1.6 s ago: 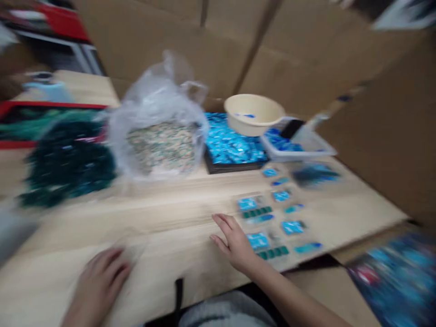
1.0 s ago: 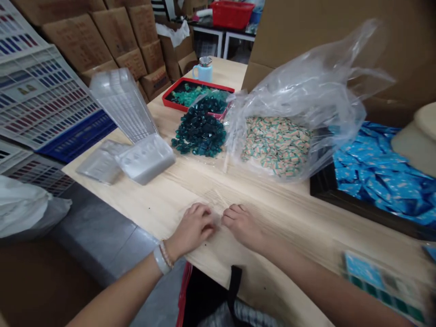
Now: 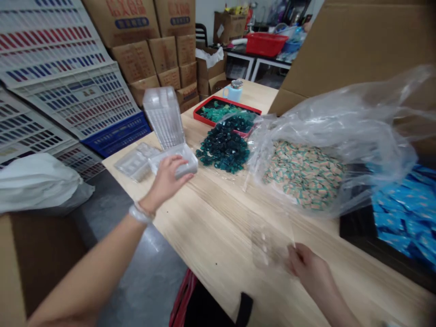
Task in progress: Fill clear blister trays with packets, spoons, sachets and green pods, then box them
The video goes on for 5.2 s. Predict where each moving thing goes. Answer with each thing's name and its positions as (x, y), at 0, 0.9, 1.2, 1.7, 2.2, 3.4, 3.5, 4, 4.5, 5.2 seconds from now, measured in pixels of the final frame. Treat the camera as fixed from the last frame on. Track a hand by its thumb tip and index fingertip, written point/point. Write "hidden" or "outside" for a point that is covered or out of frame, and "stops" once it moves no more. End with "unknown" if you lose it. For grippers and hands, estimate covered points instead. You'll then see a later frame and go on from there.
clear blister tray: (272, 247) (248, 247) stops
clear blister tray: hidden (187, 164) (187, 162) (233, 233) (223, 222) hidden hidden (215, 216) stops
left hand: (195, 178)/(192, 167) (174, 171)/(177, 162) (170, 167)/(170, 165) (173, 172)/(174, 165) (175, 168)/(175, 169) (225, 140)/(225, 137) (224, 141)/(225, 137) (223, 140)/(223, 137) (231, 152)/(233, 148) (226, 158)/(230, 151)
right hand: (286, 247)/(286, 251) (184, 165)/(186, 167) (183, 164)/(181, 165) (230, 243)/(228, 242) (211, 249)/(202, 227) (235, 121)/(237, 115) (232, 122)/(234, 117) (235, 142)/(235, 140) (233, 152)/(234, 151) (231, 157)/(227, 155)

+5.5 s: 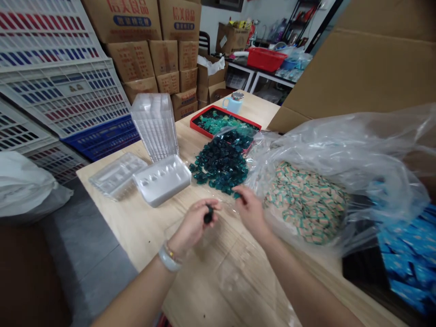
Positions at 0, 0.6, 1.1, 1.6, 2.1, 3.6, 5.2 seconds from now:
green pod: (236, 194) (210, 214) (207, 215) (212, 216) stops
green pod: (209, 212) (196, 230) (197, 232) (203, 239) (202, 246) (201, 236) (207, 223)
green pod: (207, 219) hidden hidden hidden hidden (198, 242) (202, 226)
left hand: (211, 210)/(215, 202) (192, 234)/(199, 226) (190, 231)/(194, 228) (195, 241)/(200, 239) (194, 236)/(190, 247) (193, 240)/(199, 231) (212, 176)/(211, 177)
right hand: (238, 198)/(232, 191) (210, 219)/(205, 218) (204, 222)/(198, 214) (199, 242)/(200, 237) (196, 249)/(199, 242) (200, 247)/(197, 240) (213, 229)/(213, 234)

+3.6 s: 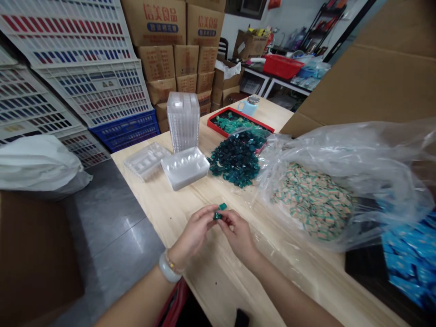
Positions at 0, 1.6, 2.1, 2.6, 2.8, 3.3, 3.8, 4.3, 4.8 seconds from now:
green pod: (217, 215) (225, 209) stops
green pod: hidden hidden hidden hidden (254, 176) (249, 185) (239, 197) (218, 194) (205, 214)
left hand: (216, 211)/(219, 207) (229, 166)/(229, 167) unknown
right hand: (219, 221)/(215, 216) (229, 209)/(227, 215) (238, 201)/(234, 198) (262, 191)/(260, 183) (258, 175)/(255, 169) (251, 187)/(247, 186) (241, 201)/(242, 203) (221, 196)/(221, 193) (207, 216)/(206, 216)

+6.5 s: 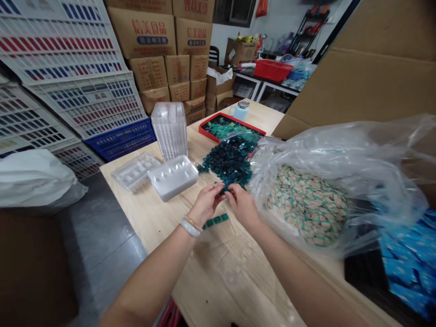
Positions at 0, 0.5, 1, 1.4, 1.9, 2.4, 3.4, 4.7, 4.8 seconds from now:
green pod: (225, 191) (221, 202) (226, 209) (222, 222) (216, 241) (196, 237) (192, 234) (197, 229) (198, 229)
green pod: hidden hidden hidden hidden hidden (187, 251) hidden (255, 246) (255, 246)
left hand: (224, 187)/(225, 185) (217, 197)/(216, 195) (225, 209)/(225, 204) (223, 217)/(227, 211) (218, 250)/(215, 250) (184, 235)/(190, 240) (189, 241)/(190, 231) (231, 211)/(232, 206) (225, 191)/(225, 187)
right hand: (228, 193)/(226, 191) (225, 209)/(223, 204) (229, 214)/(227, 217) (240, 211)/(241, 214) (214, 246)/(220, 252) (191, 242)/(187, 238) (195, 236)/(193, 228) (263, 232)/(258, 218) (249, 206)/(243, 199)

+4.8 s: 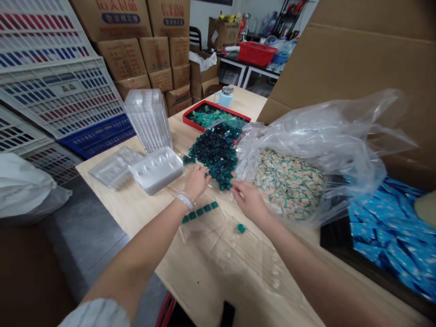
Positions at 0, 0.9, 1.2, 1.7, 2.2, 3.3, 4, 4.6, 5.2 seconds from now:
green pod: hidden (202, 179) (215, 184) (232, 259) (239, 268) (237, 235) stops
left hand: (210, 180)/(210, 176) (199, 175)/(202, 172) (215, 186)/(217, 186) (232, 264)/(235, 271) (238, 261)/(240, 271) (240, 227)/(239, 227) (235, 234)/(231, 235) (231, 227)/(228, 227) (216, 156)/(214, 151)
right hand: (232, 192)/(227, 186) (209, 181)/(206, 182) (214, 184)/(216, 184) (232, 266)/(235, 260) (243, 275)/(236, 264) (241, 241)/(240, 227) (242, 240)/(240, 227) (242, 241)/(242, 227) (244, 218)/(242, 209)

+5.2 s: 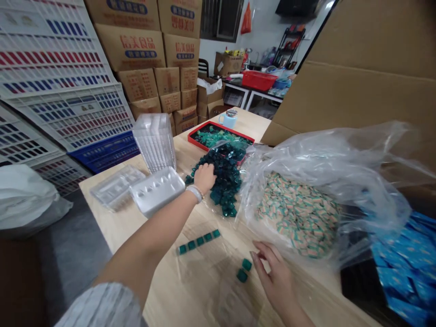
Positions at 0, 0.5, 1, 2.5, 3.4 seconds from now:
green pod: hidden (226, 211) (239, 286) (239, 290) (239, 290)
green pod: hidden hidden hidden outside (234, 310)
left hand: (220, 177)/(219, 172) (229, 205)/(228, 216) (209, 187)/(212, 185) outside/(235, 316) (206, 196)/(207, 197)
right hand: (250, 252)/(247, 241) (230, 217)/(226, 208) (242, 293)/(234, 284) outside (266, 302)/(263, 288)

